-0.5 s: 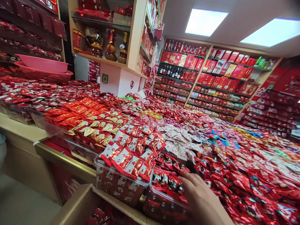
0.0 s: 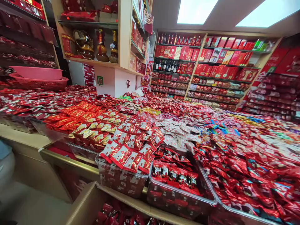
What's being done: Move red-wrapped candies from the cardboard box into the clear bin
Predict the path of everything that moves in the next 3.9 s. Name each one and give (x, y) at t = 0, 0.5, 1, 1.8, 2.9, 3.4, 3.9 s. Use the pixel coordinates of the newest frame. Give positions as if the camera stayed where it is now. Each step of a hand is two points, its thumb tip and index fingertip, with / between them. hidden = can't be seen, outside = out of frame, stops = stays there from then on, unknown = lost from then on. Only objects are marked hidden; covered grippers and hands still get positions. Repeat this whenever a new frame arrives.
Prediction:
right hand: (162, 191)/(158, 183) outside outside outside (205, 159)/(201, 161) (211, 151)/(206, 150) (217, 170)/(212, 167)

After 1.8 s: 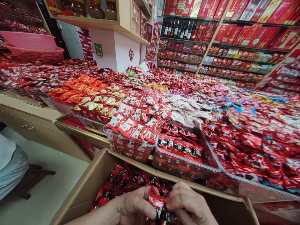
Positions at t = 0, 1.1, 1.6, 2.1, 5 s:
bunch of red-wrapped candies: (157, 204) hidden hidden (153, 184) (148, 176)
right hand: (169, 209)/(168, 212) (211, 133)/(207, 134) (220, 125)/(214, 124) (225, 142)/(219, 140) (168, 193)/(170, 173)

